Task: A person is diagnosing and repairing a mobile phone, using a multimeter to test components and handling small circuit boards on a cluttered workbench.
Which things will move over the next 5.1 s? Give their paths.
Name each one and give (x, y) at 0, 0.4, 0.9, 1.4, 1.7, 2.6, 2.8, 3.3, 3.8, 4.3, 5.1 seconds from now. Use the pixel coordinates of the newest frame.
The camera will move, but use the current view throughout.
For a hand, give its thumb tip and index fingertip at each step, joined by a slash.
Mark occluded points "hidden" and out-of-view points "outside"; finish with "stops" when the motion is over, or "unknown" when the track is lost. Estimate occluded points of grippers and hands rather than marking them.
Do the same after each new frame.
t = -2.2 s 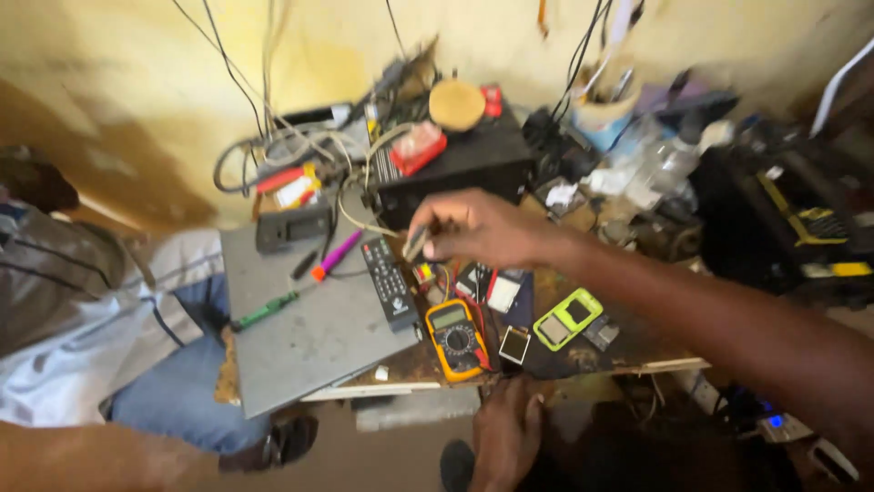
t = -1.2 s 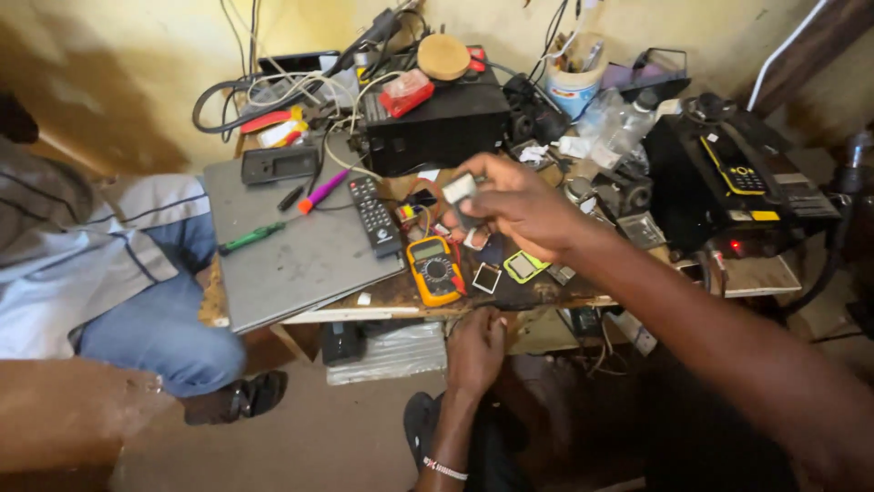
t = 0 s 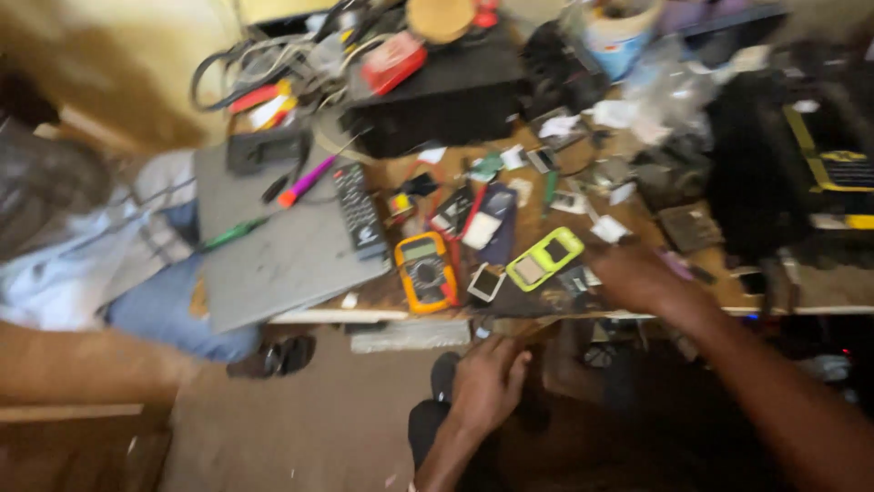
grey and white phone battery: hidden (591, 282) (560, 302) (539, 324) (549, 297) (466, 289) (404, 319) (450, 290) (532, 310) (489, 282) (521, 288)
phone circuit board with keypad contacts: (576, 282) (576, 282) (538, 300) (511, 315) (511, 316) (508, 320) (508, 318) (508, 313) (511, 309) (504, 315) (510, 319)
lime green phone housing: (545, 258) (545, 258) (541, 269) (518, 273) stops
left hand: (524, 354)/(521, 350) (528, 356)/(526, 347) (522, 345)/(515, 309) (507, 335)/(503, 314) (512, 336)/(505, 314) (509, 334)/(507, 315) (502, 333)/(503, 316) (507, 337)/(508, 316) (505, 321)/(503, 307) (495, 327)/(499, 316) (499, 329)/(501, 318)
right hand: (599, 292)/(579, 257) (593, 300)/(577, 277) (539, 315)/(569, 316) (524, 341)/(531, 322) (533, 326)/(528, 308) (492, 294)/(465, 277) (441, 324)/(405, 308) (467, 305)/(453, 281) (545, 315)/(514, 277) (503, 275)/(477, 259) (526, 277)/(507, 264)

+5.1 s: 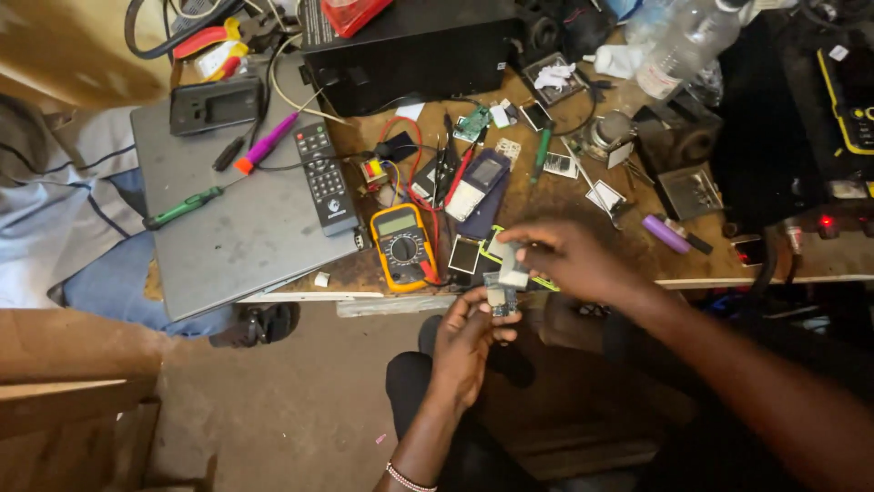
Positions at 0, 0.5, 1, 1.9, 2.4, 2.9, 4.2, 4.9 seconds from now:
grey and white phone battery: (513, 265) (521, 302) (533, 303) (495, 280) stops
right hand: (519, 253)/(498, 238) (512, 275)/(493, 290) (531, 284)/(508, 293) (505, 277)/(490, 267) (502, 278)/(490, 268) (505, 276)/(495, 268) (509, 285)/(508, 279) (510, 296)/(514, 295)

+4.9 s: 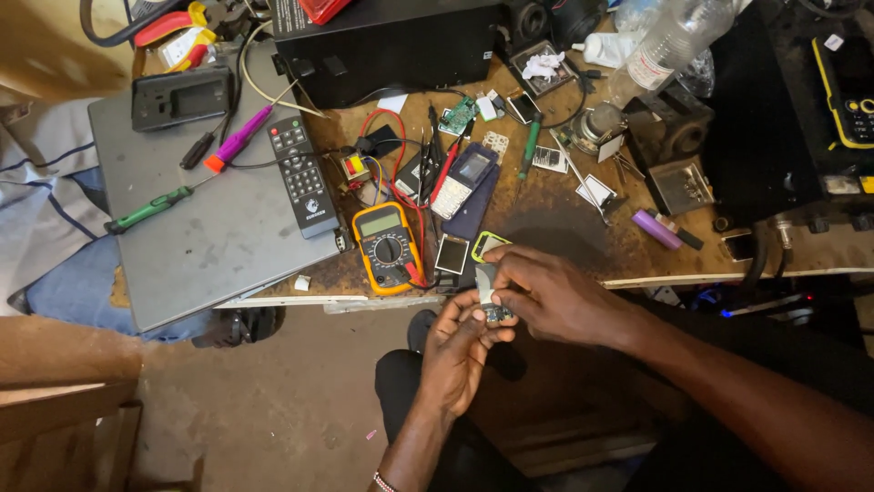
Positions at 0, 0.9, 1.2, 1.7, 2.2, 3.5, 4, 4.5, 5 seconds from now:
grey and white phone battery: (485, 282) (499, 271) hidden hidden hidden hidden hidden hidden hidden
phone circuit board with keypad contacts: (496, 309) (502, 283) (515, 242) (512, 250) (485, 299) (484, 308) stops
lime green phone housing: (490, 247) (490, 247) (518, 265) (504, 279) (478, 322) (477, 327) stops
left hand: (481, 311)/(487, 296) (473, 310)/(481, 286) (480, 313)/(488, 290) (453, 298)/(457, 286) (465, 300)/(462, 288) (463, 302)/(468, 297) stops
right hand: (500, 298)/(504, 296) (506, 299)/(509, 283) (534, 244)/(538, 239) (537, 245)/(529, 241) (506, 296)/(501, 287) (497, 316)/(498, 304) stops

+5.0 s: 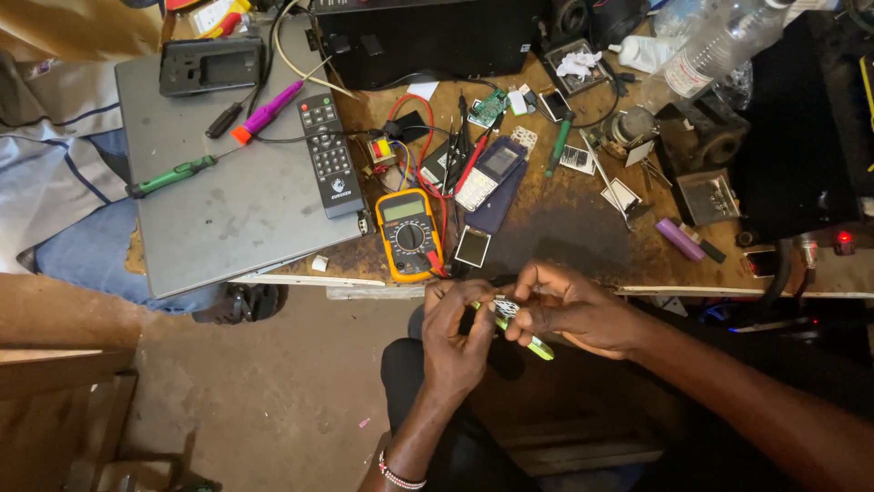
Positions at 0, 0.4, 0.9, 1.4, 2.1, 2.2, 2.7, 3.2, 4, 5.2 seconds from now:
phone circuit board with keypad contacts: (505, 307) (505, 308) (504, 307) (504, 308) (504, 308) (504, 308) (504, 309) (505, 308) (505, 310) (541, 262)
lime green phone housing: (513, 331) (513, 332) (514, 332) (514, 334) (514, 335) (514, 335) (513, 336) (515, 337) (511, 341) (538, 296)
right hand: (518, 320)/(518, 305) (516, 320)/(515, 304) (516, 319)/(516, 304) (516, 321)/(516, 304) (514, 321)/(517, 306) (514, 322)/(517, 306) (515, 323)/(516, 307) (514, 324)/(517, 308) (513, 322)/(515, 307) (564, 271)/(560, 251)

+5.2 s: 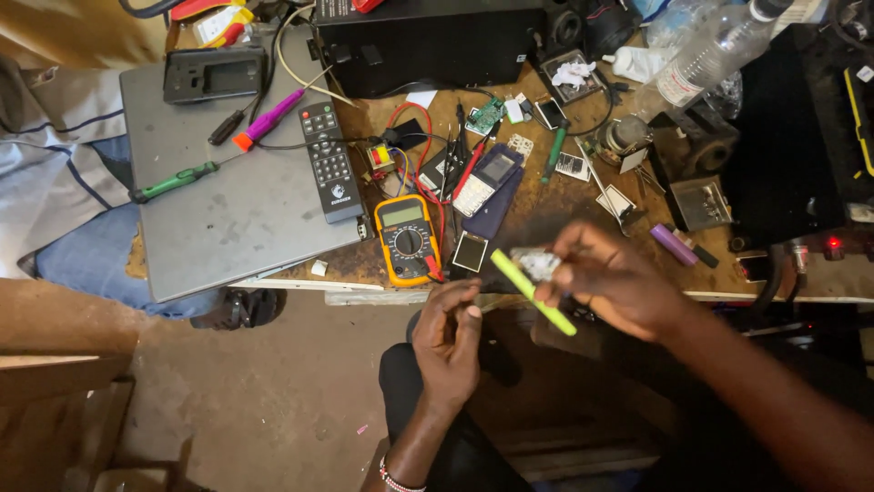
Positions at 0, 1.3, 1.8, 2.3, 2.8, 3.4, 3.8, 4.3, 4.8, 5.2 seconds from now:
grey and white phone battery: hidden (497, 297) (499, 299) (506, 301) (508, 303) (524, 291) (545, 277) (549, 267) (521, 305) (523, 305)
phone circuit board with keypad contacts: (538, 264) (508, 323) (503, 330) (509, 326) (510, 328) (505, 320) stops
left hand: (470, 305)/(477, 292) (486, 308)/(498, 303) (490, 312)/(497, 308) (490, 312)/(498, 303) (490, 313)/(504, 298) (491, 311)/(504, 298) stops
right hand: (560, 273)/(557, 253) (506, 338)/(511, 315) (506, 327)/(516, 313) (517, 307)/(514, 294) (518, 304)/(518, 293) (534, 283)/(533, 277) (564, 261)/(546, 242) (564, 250)/(554, 241) (545, 292)/(517, 291) (544, 298)/(516, 292)

